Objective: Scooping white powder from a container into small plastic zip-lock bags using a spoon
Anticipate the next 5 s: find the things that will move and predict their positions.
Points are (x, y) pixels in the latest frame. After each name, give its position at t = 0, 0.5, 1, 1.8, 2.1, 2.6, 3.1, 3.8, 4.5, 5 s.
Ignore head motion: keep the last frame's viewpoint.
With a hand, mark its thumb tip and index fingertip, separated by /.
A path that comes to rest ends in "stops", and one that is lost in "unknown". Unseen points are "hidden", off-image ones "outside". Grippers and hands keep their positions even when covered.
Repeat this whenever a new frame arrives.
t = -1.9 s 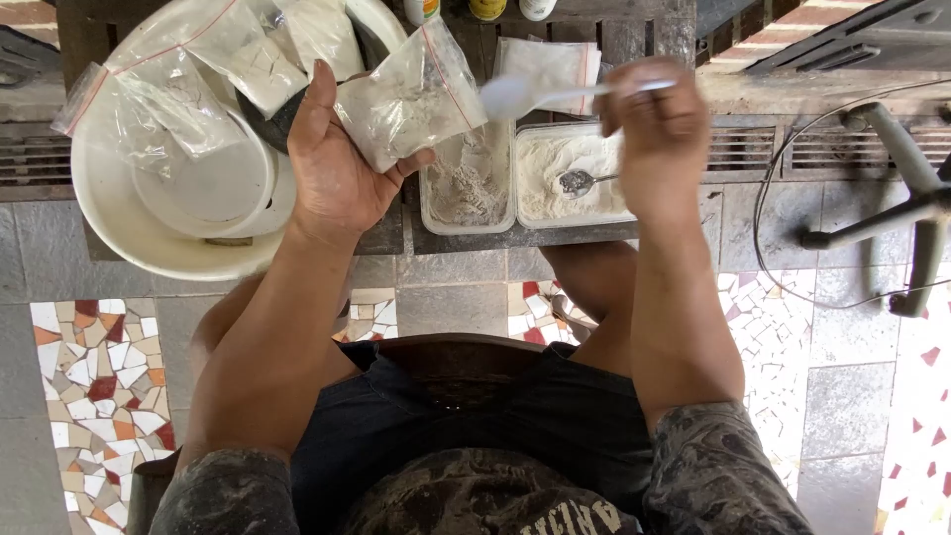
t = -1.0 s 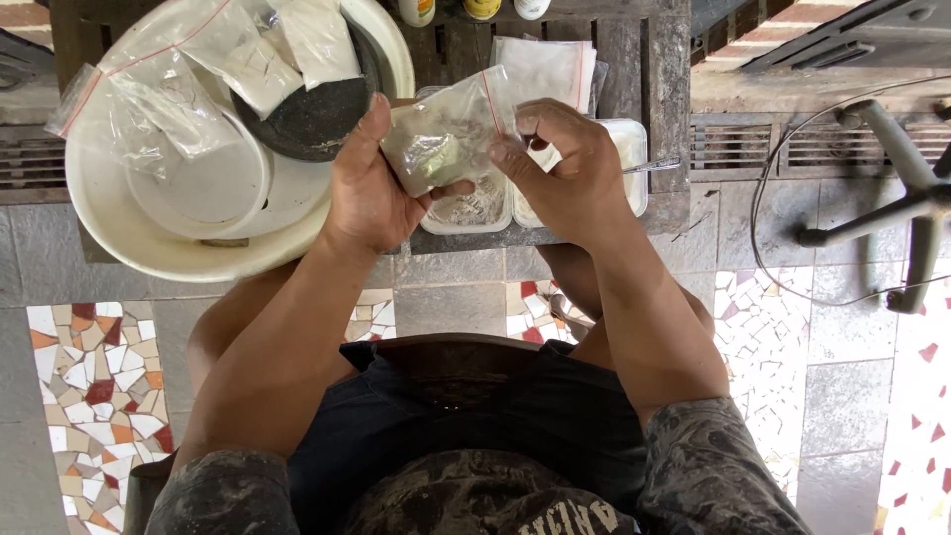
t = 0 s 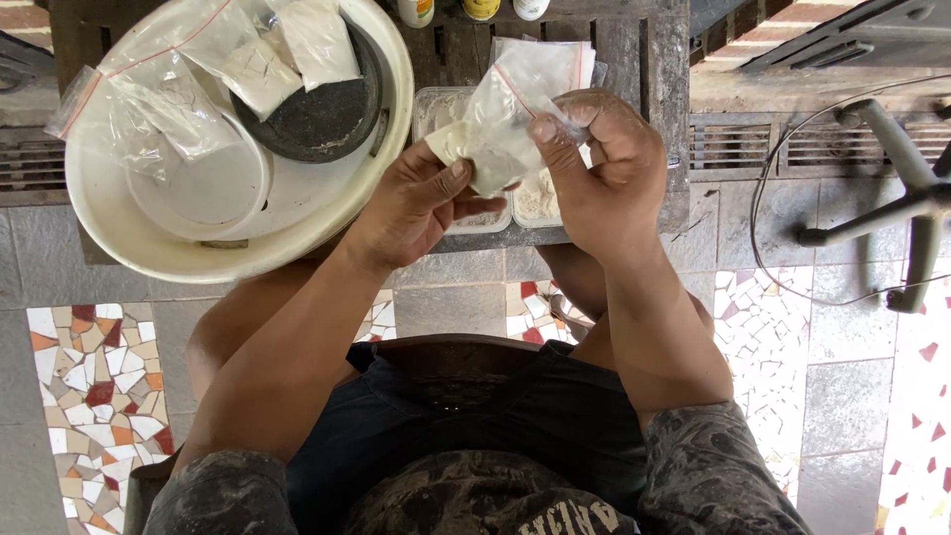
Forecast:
clear zip-lock bag with powder: (498, 131) (491, 130) (488, 130) (484, 119) (478, 117) (470, 122) (444, 98) stops
white plastic spoon: hidden hidden hidden hidden hidden hidden (490, 152) (507, 136) (506, 174) (498, 178)
left hand: (463, 170)/(483, 153) (458, 163)/(477, 140) (470, 181)/(456, 120) (474, 175)/(470, 122) (438, 134)/(445, 127) (405, 110)/(436, 100) (350, 79)/(410, 73) (338, 77)/(412, 66) stops
right hand: (534, 122)/(534, 125) (538, 123)/(535, 127) (536, 117)/(535, 122) (541, 110)/(541, 117) (542, 111)/(541, 121) (529, 120)/(533, 120) (521, 132)/(533, 105) (518, 132)/(522, 122) (519, 143)/(527, 161) (508, 148)/(512, 171)

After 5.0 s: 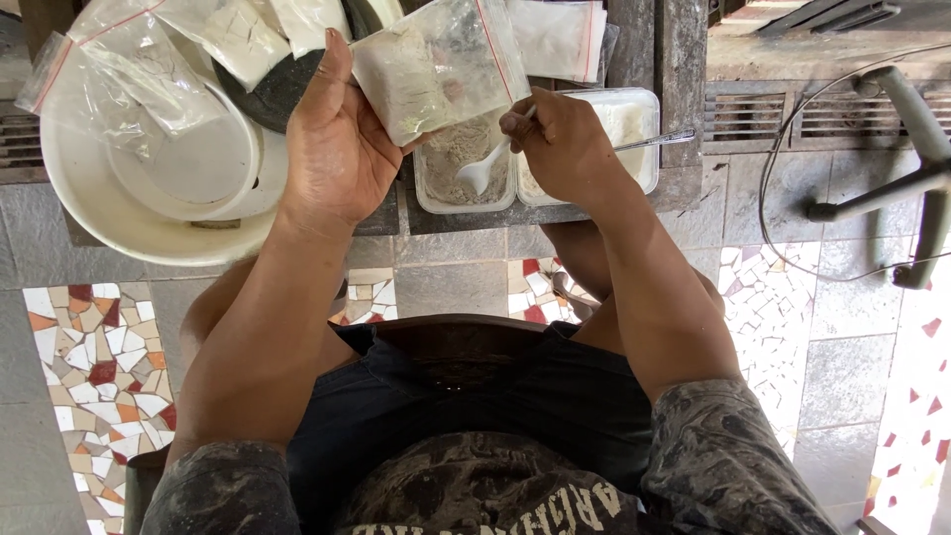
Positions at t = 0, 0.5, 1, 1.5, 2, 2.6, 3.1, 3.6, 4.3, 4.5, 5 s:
clear zip-lock bag with powder: (440, 65) (439, 65) (440, 65) (423, 60) (429, 80) (436, 95) (443, 106) (456, 110) (463, 98) (459, 94) (400, 57)
white plastic spoon: (501, 149) (515, 135) (513, 143) (554, 104) (626, 63) (626, 60) (606, 66) (584, 76) (573, 68) (571, 65) (576, 53)
left hand: (328, 40)/(405, 31) (328, 39)/(406, 26) (327, 40)/(405, 27) (312, 30)/(395, 23) (342, 36)/(413, 43) (360, 41)/(417, 51) (364, 44)/(428, 63) (377, 55)/(450, 74) (371, 60)/(450, 69) (364, 56)/(445, 63) (282, 26)/outside
right hand: (512, 116)/(516, 142) (534, 98)/(537, 115) (522, 106)/(528, 131) (593, 53)/(581, 81) (728, 6)/(704, 34) (717, 5)/(692, 34) (686, 16)/(660, 44) (641, 36)/(629, 66) (647, 37)/(639, 52) (648, 33)/(645, 51) (642, 25)/(641, 32)

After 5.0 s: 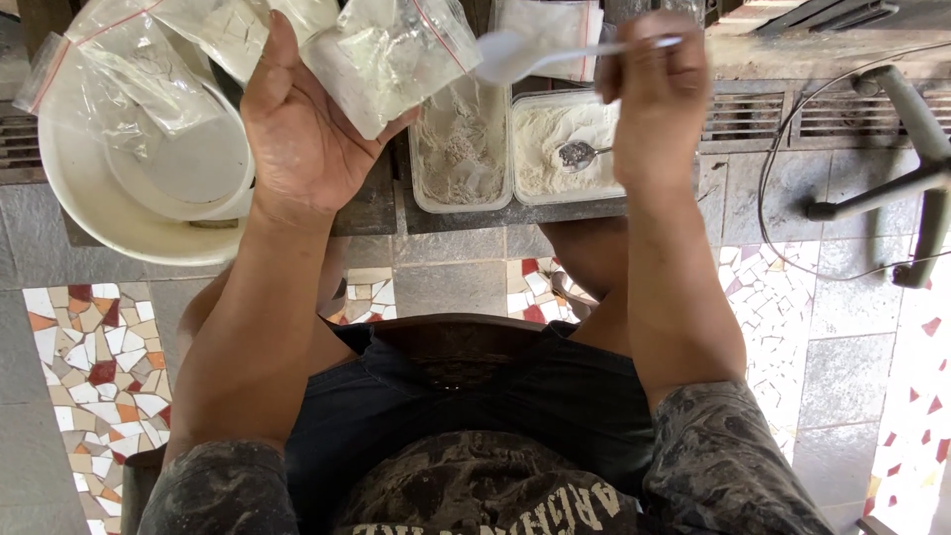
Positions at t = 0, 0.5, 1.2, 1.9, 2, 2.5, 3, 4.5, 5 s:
clear zip-lock bag with powder: (392, 58) (401, 66) (408, 70) (409, 70) (410, 69) (406, 69) (404, 72) (421, 96) (431, 103)
white plastic spoon: (568, 53) (499, 115) (499, 103) (513, 111) (512, 119) (517, 115) (521, 111) (600, 60) (592, 65)
left hand: (274, 28)/outside (280, 32)/outside (290, 37)/outside (291, 36)/outside (291, 36)/outside (291, 36)/(370, 1) (291, 33)/(374, 31) (330, 43)/(396, 67) (340, 47)/(407, 68)
right hand: (633, 26)/(631, 33) (531, 85)/(528, 99) (534, 87)/(519, 94) (550, 82)/(539, 94) (544, 87)/(534, 102) (553, 81)/(544, 97) (558, 75)/(549, 92) (685, 13)/(667, 31) (665, 17)/(643, 41)

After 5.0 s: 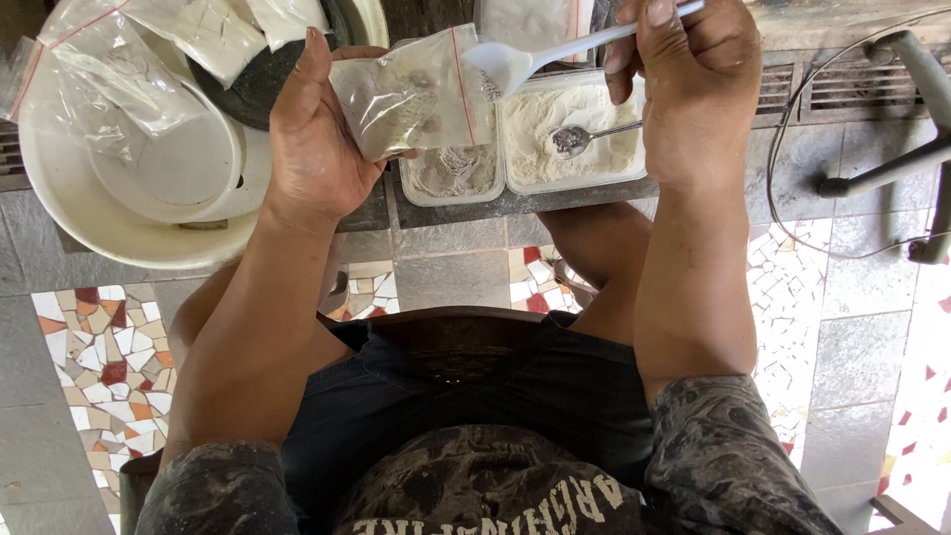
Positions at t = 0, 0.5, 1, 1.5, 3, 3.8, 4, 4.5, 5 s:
clear zip-lock bag with powder: (412, 94) (427, 95) (423, 86) (411, 83) (418, 84) (462, 85) (461, 75) (460, 100) (463, 108)
white plastic spoon: (576, 46) (532, 61) (542, 50) (563, 35) hidden hidden hidden hidden hidden
left hand: (310, 38)/(384, 58) (325, 48)/(411, 60) (312, 41)/(397, 59) (300, 43)/(379, 51) (313, 41)/(389, 56) (380, 75)/(448, 76) (370, 71)/(443, 85) (365, 73)/(481, 96) (375, 95)/(500, 109)
right hand: outside/(631, 17) (599, 33)/(592, 40) (622, 27)/(600, 32) (655, 10)/(640, 21) (478, 89)/(497, 110) (506, 67)/(528, 98) (514, 79)/(519, 101) (494, 112)/(506, 132) (496, 115)/(511, 120)

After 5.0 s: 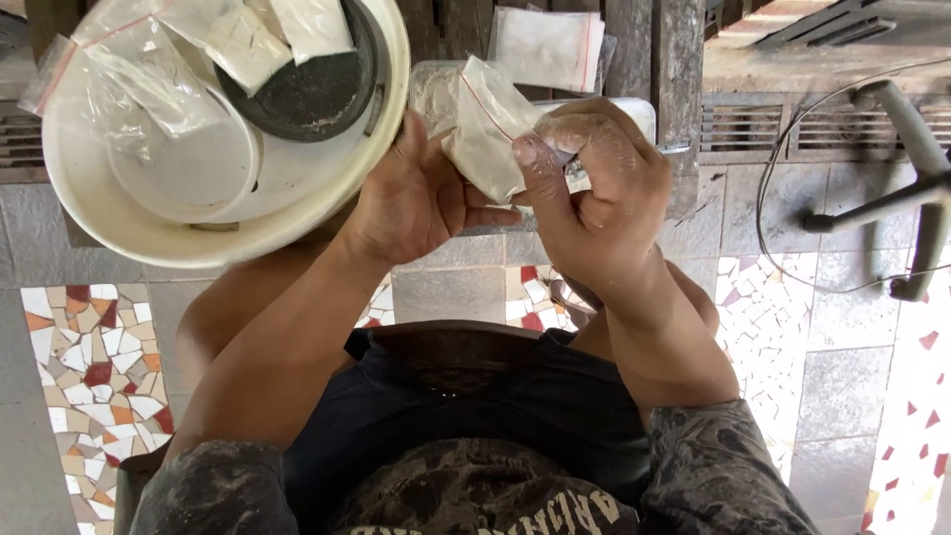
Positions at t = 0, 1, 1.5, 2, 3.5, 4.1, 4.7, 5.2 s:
clear zip-lock bag with powder: (492, 131) (464, 108) (452, 89) (431, 78) (425, 67) (429, 65) (430, 59) (411, 50)
white plastic spoon: hidden hidden (524, 109) (506, 135) (496, 115) stops
left hand: (411, 113)/(521, 133) (407, 85)/(431, 83) (372, 67)/(425, 65) (334, 47)/(403, 37) (319, 24)/(400, 37) (325, 24)/(400, 38) (329, 9)/(399, 30) (310, 1)/(379, 13)
right hand: (527, 139)/(540, 145) (520, 115)/(522, 117) (552, 88)/(595, 42) (505, 126)/(511, 126) (505, 115)/(515, 110) (510, 103)/(507, 103) (525, 95)/(516, 99) (524, 93)/(512, 99)

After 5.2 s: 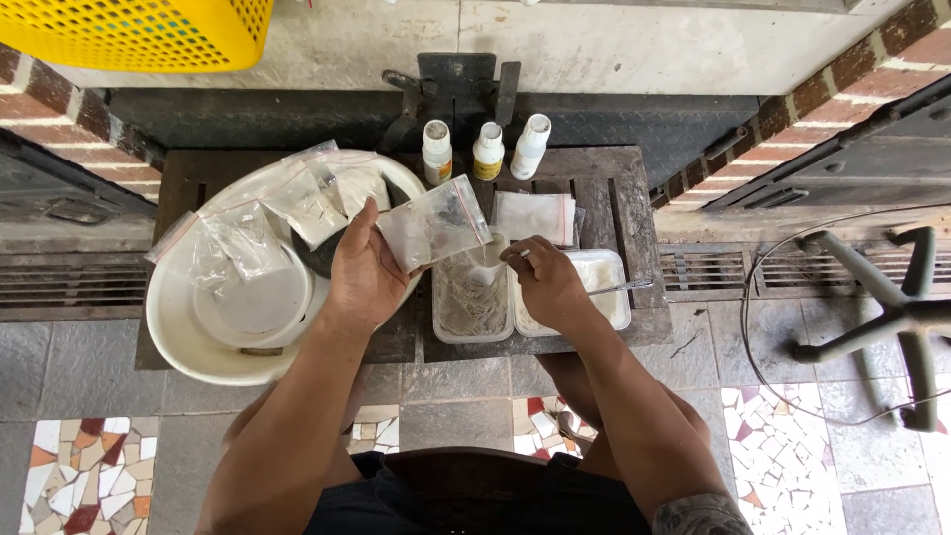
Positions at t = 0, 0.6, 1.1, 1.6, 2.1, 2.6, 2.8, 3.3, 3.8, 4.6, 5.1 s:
clear zip-lock bag with powder: (434, 224) (436, 228) (428, 224) (425, 229) (436, 250) (456, 259) (452, 259) (463, 268) (455, 253) (415, 228) (416, 224)
white plastic spoon: (501, 265) (501, 269) (527, 249) (567, 231) (563, 229) (527, 245) (520, 248) (522, 250) (528, 244) (532, 237) (515, 249)
left hand: (371, 199)/(413, 203) (375, 199)/(420, 207) (364, 195)/(415, 201) (360, 195)/(405, 210) (380, 209)/(420, 229) (397, 216)/(438, 235) (393, 217)/(437, 234) (415, 221)/(456, 245) (399, 215)/(439, 233) (350, 201)/(395, 213) (344, 199)/(394, 211)
right hand: (516, 249)/(507, 253) (513, 253)/(505, 257) (551, 236)/(535, 246) (627, 212)/(598, 221) (617, 212)/(589, 220) (562, 236)/(541, 242) (555, 245)/(539, 249) (549, 241)/(534, 243) (564, 241)/(552, 243) (563, 230)/(552, 232) (535, 249)/(530, 246)

